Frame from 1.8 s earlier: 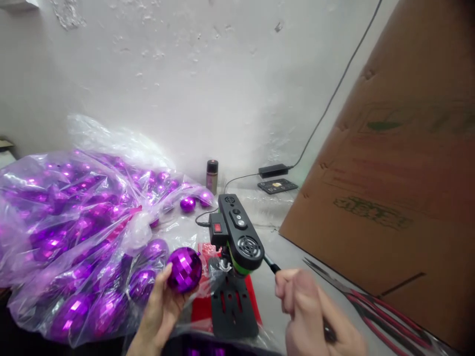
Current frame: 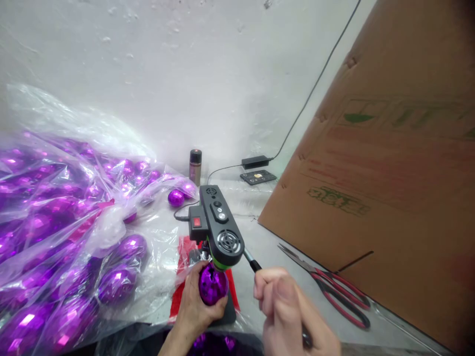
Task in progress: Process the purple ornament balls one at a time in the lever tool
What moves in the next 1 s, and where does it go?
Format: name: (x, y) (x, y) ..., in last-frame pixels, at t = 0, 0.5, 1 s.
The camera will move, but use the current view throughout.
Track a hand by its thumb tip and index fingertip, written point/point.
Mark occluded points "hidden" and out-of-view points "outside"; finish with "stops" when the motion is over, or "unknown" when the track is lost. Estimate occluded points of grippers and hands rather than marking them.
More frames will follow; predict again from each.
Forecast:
black press lever handle: (279, 301) (267, 300) (267, 302)
right hand: (274, 275)/(257, 314) (279, 303)/(261, 341) (269, 304)/(257, 339)

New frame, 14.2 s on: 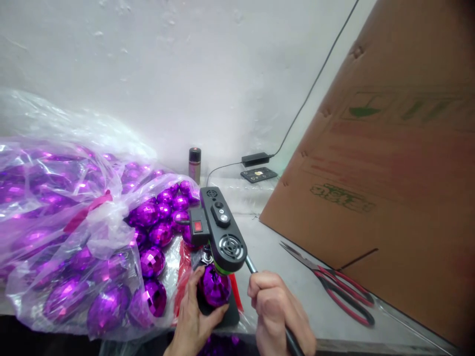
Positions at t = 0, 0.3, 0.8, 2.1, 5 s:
purple faceted ornament ball: (151, 261) (151, 261) (151, 261) (151, 261) (191, 327)
black press lever handle: (275, 311) (274, 313) (273, 311) (285, 297) (282, 312)
left hand: (215, 301)/(201, 270) (217, 302)/(201, 269) (217, 301)/(202, 270) (217, 297)/(201, 267) (180, 340)/(180, 292)
right hand: (264, 294)/(251, 322) (265, 295)/(252, 323) (267, 291)/(251, 321) (273, 265)/(259, 313) unknown

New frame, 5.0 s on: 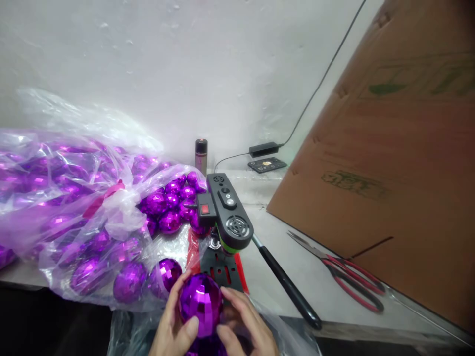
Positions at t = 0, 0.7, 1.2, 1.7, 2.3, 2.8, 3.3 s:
purple faceted ornament ball: (200, 304) (206, 266) (217, 264) (224, 269) stops
black press lever handle: (289, 287) (289, 287) (289, 287) (289, 287) (278, 276) (279, 280) (279, 282)
left hand: (191, 311)/(189, 274) (206, 267)/(189, 254) (216, 274)/(199, 251) (225, 280)/(210, 253) (227, 287)/(212, 257) stops

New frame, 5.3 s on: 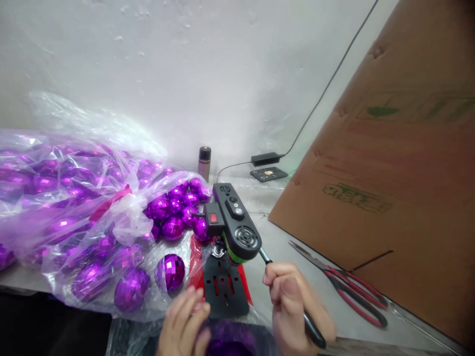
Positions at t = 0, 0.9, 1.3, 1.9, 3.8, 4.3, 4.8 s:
purple faceted ornament ball: (170, 273) (194, 281) (201, 284) (196, 271) (225, 281) stops
black press lever handle: (294, 304) (306, 292) (305, 293) (306, 293) (289, 294) (287, 296) hidden
left hand: (188, 306)/(200, 288) (182, 282)/(195, 276) (189, 282)/(197, 269) (188, 266)/(187, 261) (221, 294)/(211, 265) (224, 294)/(212, 266) (226, 293)/(212, 266)
right hand: (283, 274)/(274, 310) (285, 255)/(276, 292) (286, 257)/(279, 296) (282, 257)/(281, 297) (288, 279)/(270, 314) (287, 279)/(270, 313) unknown

